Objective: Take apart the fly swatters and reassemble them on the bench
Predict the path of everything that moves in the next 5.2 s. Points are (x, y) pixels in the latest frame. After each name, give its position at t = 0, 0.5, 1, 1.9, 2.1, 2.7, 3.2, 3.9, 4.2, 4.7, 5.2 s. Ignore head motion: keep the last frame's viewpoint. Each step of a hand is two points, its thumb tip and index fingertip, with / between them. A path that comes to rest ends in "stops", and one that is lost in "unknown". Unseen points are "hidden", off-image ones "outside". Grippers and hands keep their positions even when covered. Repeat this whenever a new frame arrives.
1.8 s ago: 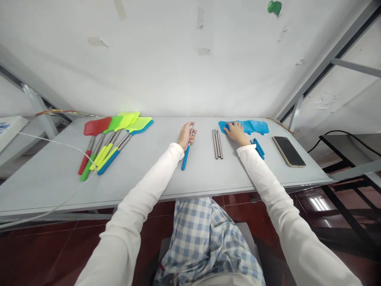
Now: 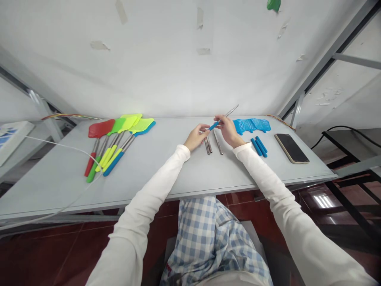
blue handle grip: (213, 126) (221, 134) (185, 121) (188, 123) (191, 126) (217, 131) (246, 138) (250, 147) stops
blue handle grip: (113, 163) (113, 163) (113, 163) (113, 163) (113, 163) (113, 163) (113, 163) (126, 162) (133, 163) (145, 164) (157, 159)
blue swatter head: (148, 128) (148, 128) (148, 128) (148, 128) (148, 128) (148, 128) (148, 128) (159, 127) (170, 126) (178, 127) (206, 114)
yellow swatter head: (142, 125) (142, 125) (142, 125) (142, 125) (142, 125) (142, 125) (142, 125) (148, 124) (157, 122) stops
yellow handle grip: (111, 160) (111, 160) (111, 160) (111, 160) (111, 160) (111, 160) (111, 160) (115, 159) (125, 153) stops
metal rod: (230, 112) (241, 117) (228, 125) (213, 139) (211, 140) (211, 140) (211, 140) (211, 140) hidden hidden hidden
metal rod: (207, 146) (207, 146) (207, 146) (207, 146) (207, 146) (207, 146) (207, 146) (207, 146) (204, 141) (198, 142) (191, 146)
metal rod: (210, 145) (210, 145) (210, 145) (210, 145) (210, 145) (210, 145) (210, 145) (210, 145) (208, 140) (201, 142) (222, 142)
metal rod: (218, 142) (218, 142) (218, 142) (218, 142) (216, 142) (218, 141) (218, 141) (222, 139) (214, 142) (205, 143) (224, 148)
metal rod: (128, 143) (128, 143) (128, 143) (128, 143) (128, 143) (128, 143) (128, 143) (139, 146) (148, 143) (167, 137) (190, 130)
metal rod: (126, 140) (126, 140) (126, 140) (126, 140) (126, 140) (126, 140) (126, 140) (132, 142) (142, 138) stops
left hand: (210, 130)/(210, 128) (220, 135)/(216, 142) (184, 120)/(186, 123) (188, 124)/(189, 124) (192, 126)/(191, 124) (188, 130)/(187, 124) (148, 135)/(143, 128) (156, 133)/(148, 125) (172, 131)/(163, 124) (172, 135)/(172, 127) (195, 128)/(193, 126)
right hand: (219, 113)/(218, 119) (236, 108)/(240, 120) (229, 113)/(230, 116) (216, 134)/(216, 129) (213, 130)/(213, 129) (214, 124)/(215, 122) (244, 140)/(242, 135) (220, 137)/(223, 133) (202, 137)/(210, 130) (196, 135)/(202, 131) (201, 120)/(199, 126)

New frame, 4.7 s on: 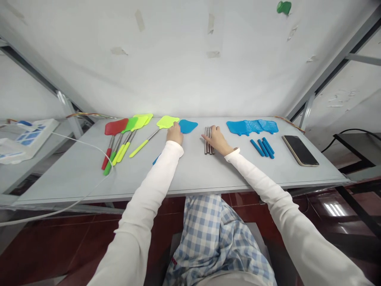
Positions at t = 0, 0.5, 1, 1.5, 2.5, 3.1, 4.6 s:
blue handle grip: (155, 160) (168, 155) hidden hidden (204, 203) (204, 183) (209, 134)
blue swatter head: (188, 126) (215, 114) (220, 109) (251, 95) (266, 94) (265, 122) (269, 126)
metal rod: (206, 141) (181, 134) stops
metal rod: (208, 141) (229, 141) stops
metal rod: (213, 141) (235, 141) stops
metal rod: (177, 135) (199, 129) (201, 128) (220, 122) (206, 154) (204, 148) (232, 122)
left hand: (181, 134)/(181, 127) (203, 128)/(201, 125) (206, 125)/(207, 131) (213, 129)/(211, 136) (214, 123)/(210, 134) (205, 127)/(205, 130) (212, 137)/(215, 137)
right hand: (204, 135)/(209, 130) (209, 120)/(207, 126) (217, 115)/(218, 115) (244, 101)/(246, 103) (271, 91)/(270, 100) (270, 118)/(272, 122) (244, 110)/(250, 108)

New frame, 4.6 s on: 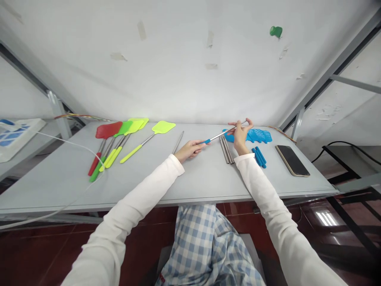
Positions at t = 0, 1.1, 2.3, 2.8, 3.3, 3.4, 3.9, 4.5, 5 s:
blue handle grip: (204, 143) (199, 143) (205, 152) (171, 132) (186, 139) (185, 138) (192, 143) (200, 147) (198, 144)
metal rod: (179, 142) (179, 142) (179, 142) (181, 138) (190, 149) (191, 149) (197, 153) (194, 153) (189, 153)
metal rod: (227, 131) (211, 134) (222, 142) (225, 144) (213, 148) (213, 148) (209, 149) (209, 148) (205, 149)
left hand: (207, 145)/(211, 145) (202, 143)/(205, 138) (207, 151)/(205, 157) (179, 137)/(174, 137) (193, 148)/(187, 142) (194, 148)/(187, 142) (202, 151)/(194, 147) (214, 157)/(202, 148) (210, 149)/(200, 146)
right hand: (239, 120)/(245, 118) (217, 128)/(217, 129) (236, 122)/(241, 134) (226, 130)/(228, 130) (211, 136)/(215, 127) (210, 135)/(214, 128) (206, 136)/(210, 128) (213, 125)/(212, 129) (202, 137)/(204, 128)

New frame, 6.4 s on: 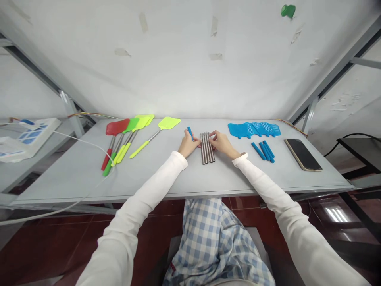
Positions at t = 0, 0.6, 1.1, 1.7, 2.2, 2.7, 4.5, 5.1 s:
blue handle grip: (190, 133) (202, 136) (232, 137) (248, 145) (254, 152) stops
yellow swatter head: (169, 123) (169, 123) (169, 123) (169, 123) (169, 123) (200, 109) (252, 107) (239, 128)
yellow handle grip: (139, 149) (139, 149) (139, 149) (139, 149) (139, 149) hidden (184, 196) (203, 164)
metal rod: (155, 135) (155, 135) (155, 135) (155, 135) (153, 135) (184, 124) (203, 158) (203, 136)
left hand: (201, 140)/(195, 134) (204, 143)/(203, 129) (216, 153)/(220, 147) (214, 149)/(214, 151) (163, 133)/(155, 129) (184, 129)/(183, 125) (214, 150)/(208, 159) (205, 124)/(198, 134)
right hand: (211, 140)/(209, 137) (204, 135)/(204, 135) (230, 129)/(235, 129) (244, 144)/(246, 143) (198, 166)/(196, 149) (199, 155)/(199, 145) (260, 90)/(254, 105) (232, 115)/(240, 120)

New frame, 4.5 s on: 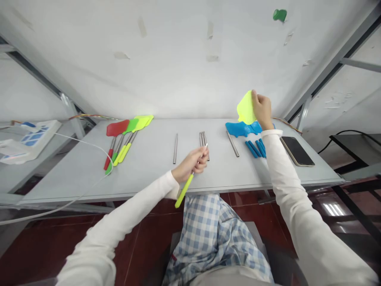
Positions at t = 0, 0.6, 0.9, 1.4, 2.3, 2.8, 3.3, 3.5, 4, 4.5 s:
yellow swatter head: (246, 108) (236, 128) (228, 129) (223, 128) (225, 131) stops
yellow handle grip: (184, 191) (201, 163) (206, 156) (205, 155) (195, 150) (204, 139) (216, 143) (207, 153) (164, 138) (178, 133)
metal rod: (201, 157) (200, 137) (199, 135) (198, 135) (190, 129) (207, 118) (227, 131) (229, 132) (216, 144) (207, 148)
left hand: (211, 150)/(206, 158) (203, 126)/(197, 135) (198, 125)/(195, 133) (198, 127)/(198, 128) (189, 119)/(189, 122) (201, 121)/(205, 126) (218, 146)/(215, 152) (209, 150)/(206, 160) (179, 150)/(167, 144) (192, 146)/(181, 138)
right hand: (254, 93)/(249, 106) (229, 116)/(237, 121) (223, 119)/(229, 122) (223, 130)/(225, 125) (202, 138)/(207, 144) (202, 132)/(205, 137) (234, 109)/(233, 126) (242, 104)/(241, 119) (213, 142)/(213, 134) (202, 152)/(204, 143)

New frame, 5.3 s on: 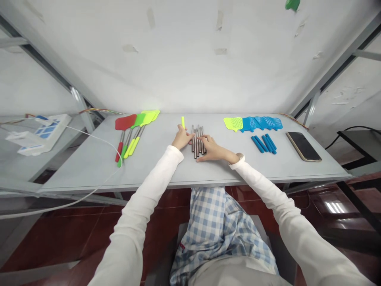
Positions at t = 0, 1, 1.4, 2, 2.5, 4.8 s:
yellow handle grip: (183, 123) (204, 133) (242, 141) (252, 138) hidden (257, 143)
yellow fly swatter: (142, 130) (142, 130) (142, 130) (142, 130) (142, 132) (219, 118)
left hand: (195, 136)/(187, 130) (206, 135)/(206, 137) (211, 158)/(212, 143) (205, 145)/(206, 136) (145, 140)/(138, 137) (223, 119)/(219, 119)
right hand: (197, 162)/(196, 138) (204, 130)/(204, 132) (238, 135)/(242, 135) (251, 138)/(258, 130) (245, 141)/(248, 133) (244, 108)/(236, 124)

